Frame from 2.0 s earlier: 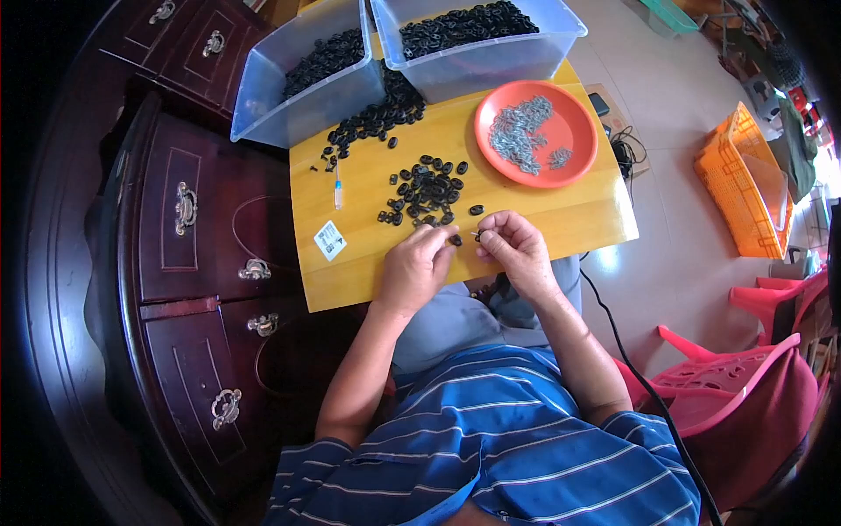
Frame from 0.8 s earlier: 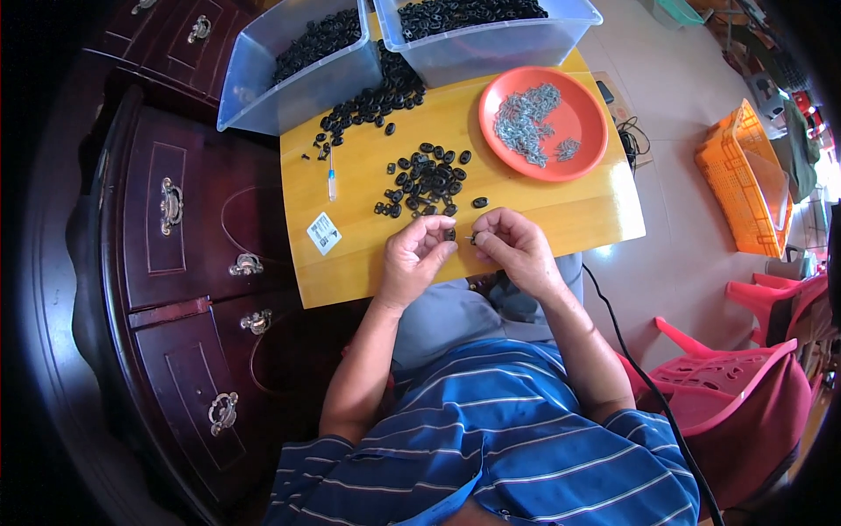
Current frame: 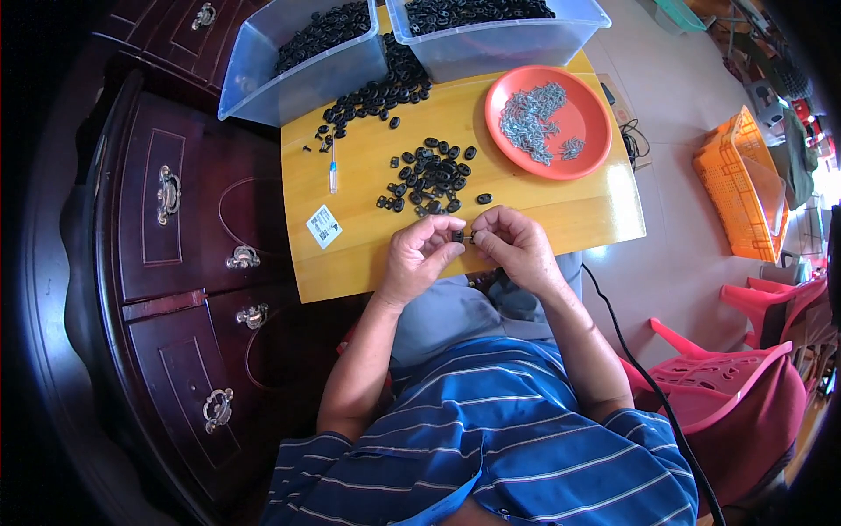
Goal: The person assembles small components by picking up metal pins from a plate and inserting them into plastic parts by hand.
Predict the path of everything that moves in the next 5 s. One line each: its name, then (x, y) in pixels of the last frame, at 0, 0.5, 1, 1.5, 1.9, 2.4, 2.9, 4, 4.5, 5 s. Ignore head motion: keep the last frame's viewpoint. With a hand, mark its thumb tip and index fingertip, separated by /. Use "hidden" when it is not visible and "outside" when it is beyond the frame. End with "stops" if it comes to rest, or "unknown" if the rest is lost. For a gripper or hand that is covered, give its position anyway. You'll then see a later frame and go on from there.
small black plastic insert: (457, 237) (460, 237) (464, 240) (465, 241) (466, 240) (466, 239) (468, 240) (476, 225) stops
left hand: (463, 247)/(461, 227) (465, 248)/(463, 228) (467, 251)/(469, 227) (467, 253)/(472, 230) (467, 250)/(475, 229) (466, 250)/(476, 229) (469, 251)/(477, 232) (482, 239)/(471, 214) (482, 239)/(478, 219) (488, 239)/(480, 215)
right hand: (477, 234)/(477, 232) (477, 234)/(478, 231) (477, 237)/(477, 226) (477, 239)/(477, 227) (478, 240)/(472, 232) (476, 240)/(473, 227) (476, 242)/(473, 228) (486, 223)/(484, 218) (491, 218)/(484, 218) (491, 216)/(486, 218)

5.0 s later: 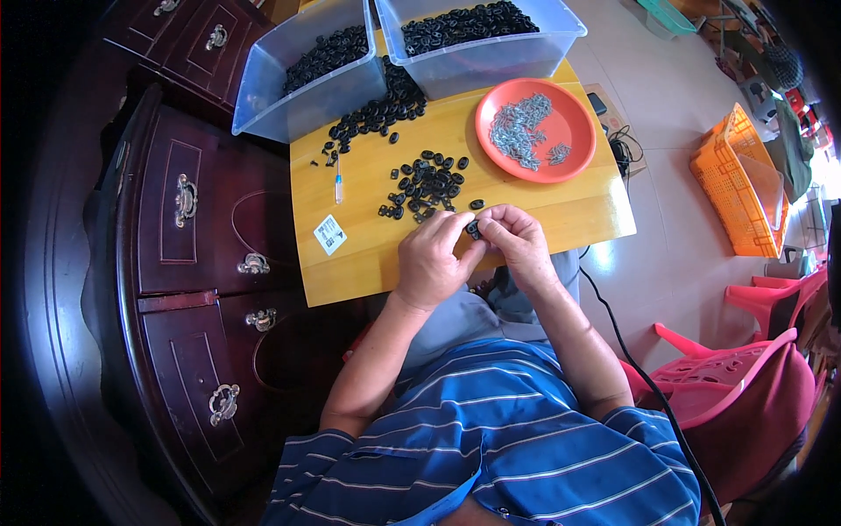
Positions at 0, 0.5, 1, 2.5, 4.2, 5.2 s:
small black plastic insert: (472, 229) (470, 230) (470, 231) (468, 235) (472, 231) (414, 221)
black oval plastic part with pin: (474, 229) (473, 230) (472, 231) (471, 234) (475, 231) (417, 221)
left hand: (481, 241)/(472, 219) (476, 240)/(472, 220) (473, 238)/(471, 220) (473, 240)/(469, 224) (478, 244)/(475, 223) (413, 220)/(415, 209)

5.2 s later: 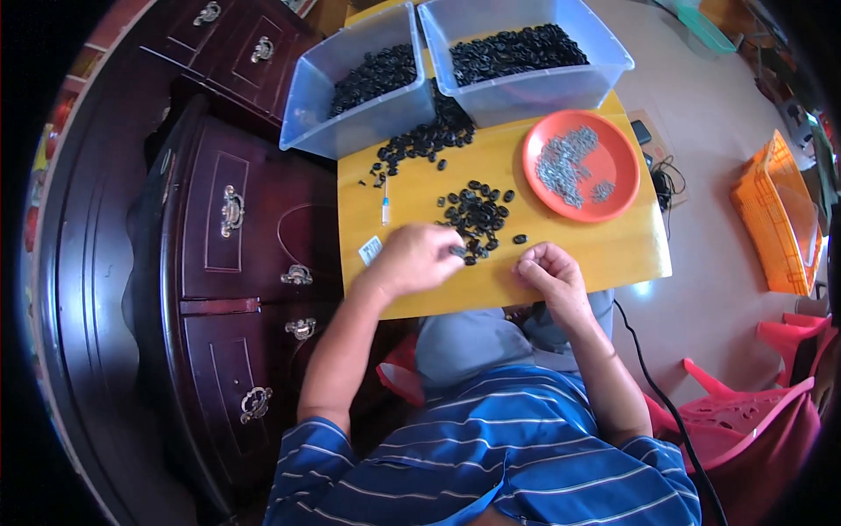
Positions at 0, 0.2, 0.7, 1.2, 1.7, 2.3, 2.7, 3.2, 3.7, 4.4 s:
small black plastic insert: (456, 251) (350, 89) hidden hidden hidden hidden hidden hidden hidden hidden
black oval plastic part with pin: (459, 251) (350, 89) hidden hidden hidden hidden hidden hidden hidden hidden
black oval plastic shell: (470, 260) (470, 260) (470, 260) (479, 260) (479, 259) (482, 255) (492, 247) (507, 247) hidden hidden
left hand: (455, 250)/(457, 239) (373, 141)/(345, 106) (437, 259)/(438, 254) (486, 269)/(485, 250) (488, 262)/(483, 249) (491, 256)/(486, 248) (492, 250)/(490, 244) (499, 248)/(500, 245) (533, 256)/(534, 250) (577, 157)/(576, 156)
right hand: (523, 263)/(523, 263) (524, 265)/(524, 266) (521, 262)/(519, 264) (519, 259)/(520, 259) (516, 260)/(518, 260) (514, 262)/(517, 263) (513, 263)/(516, 264) (517, 253)/(520, 249) (545, 246)/(533, 249) (541, 254)/(534, 249)

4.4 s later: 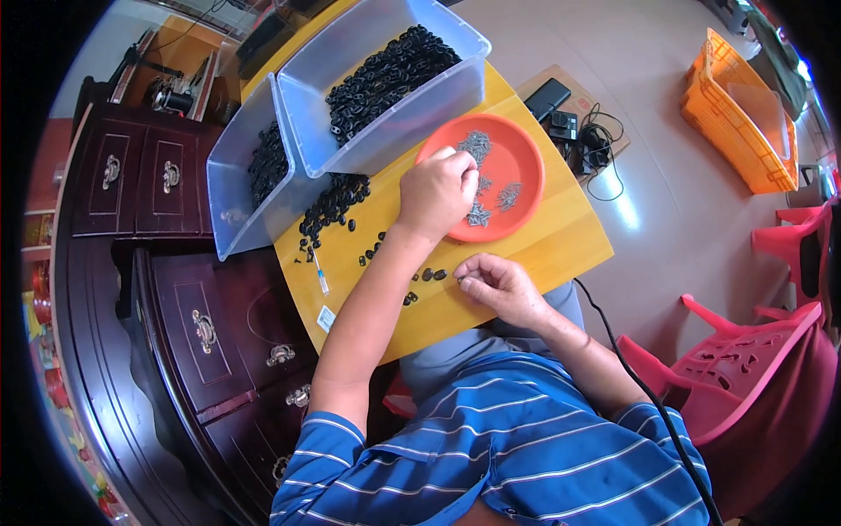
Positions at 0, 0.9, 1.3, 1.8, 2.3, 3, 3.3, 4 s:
small metal pin: hidden hidden (463, 218) (441, 286) (446, 290) (450, 288) (450, 288) (456, 284)
left hand: (471, 171)/(470, 170) (489, 162)/(484, 158) (458, 223)/(458, 222) (439, 294)/(442, 287) (443, 291)/(443, 278) (444, 291)/(443, 280) (442, 290)/(442, 278) (445, 274)/(440, 266)

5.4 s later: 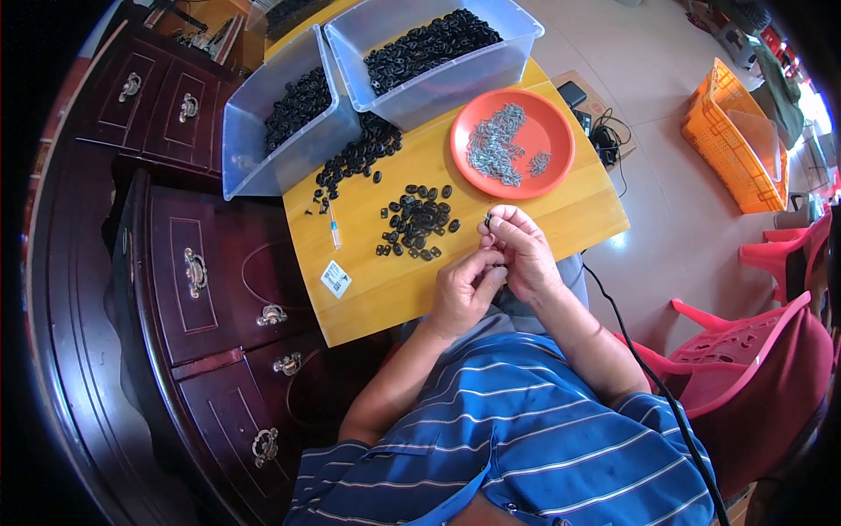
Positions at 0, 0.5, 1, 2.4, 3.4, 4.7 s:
black oval plastic shell: (489, 221) (490, 230) (493, 242) (502, 226) (503, 224) (492, 246)
black oval plastic piece: (499, 266) (477, 260) (468, 250) hidden (515, 285) (476, 250)
small metal pin: (486, 217) (486, 226) (487, 240) hidden hidden (487, 248)
left hand: (503, 271)/(504, 264) (482, 266)/(479, 254) (473, 260)/(468, 241) (520, 276)/(519, 268) (514, 296)/(517, 277) (483, 262)/(475, 242)
right hand: (496, 220)/(493, 214) (499, 227)/(495, 220) (499, 238)/(498, 235) (510, 225)/(507, 219) (511, 223)/(508, 215) (496, 244)/(495, 243)

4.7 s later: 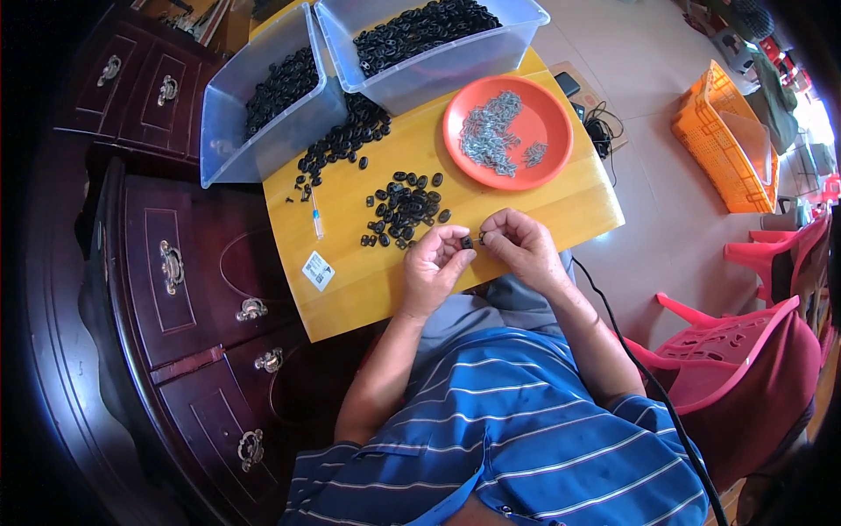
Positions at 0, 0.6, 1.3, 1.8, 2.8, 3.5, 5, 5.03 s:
black oval plastic piece: (467, 242) (468, 242) (473, 246) (471, 247) (476, 232) (481, 232) hidden hidden
left hand: (473, 254)/(466, 233) (475, 254)/(468, 234) (477, 258)/(475, 239) (478, 256)/(476, 238) (482, 239)/(478, 214) (485, 237)/(488, 215) (430, 225)/(433, 220) (407, 208)/(410, 201)
right hand: (488, 236)/(486, 235) (487, 238)/(485, 236) (485, 245)/(482, 241) (483, 243)/(480, 241) (489, 228)/(481, 230) (495, 220)/(488, 227) (486, 229)/(480, 239) (486, 229)/(480, 239)

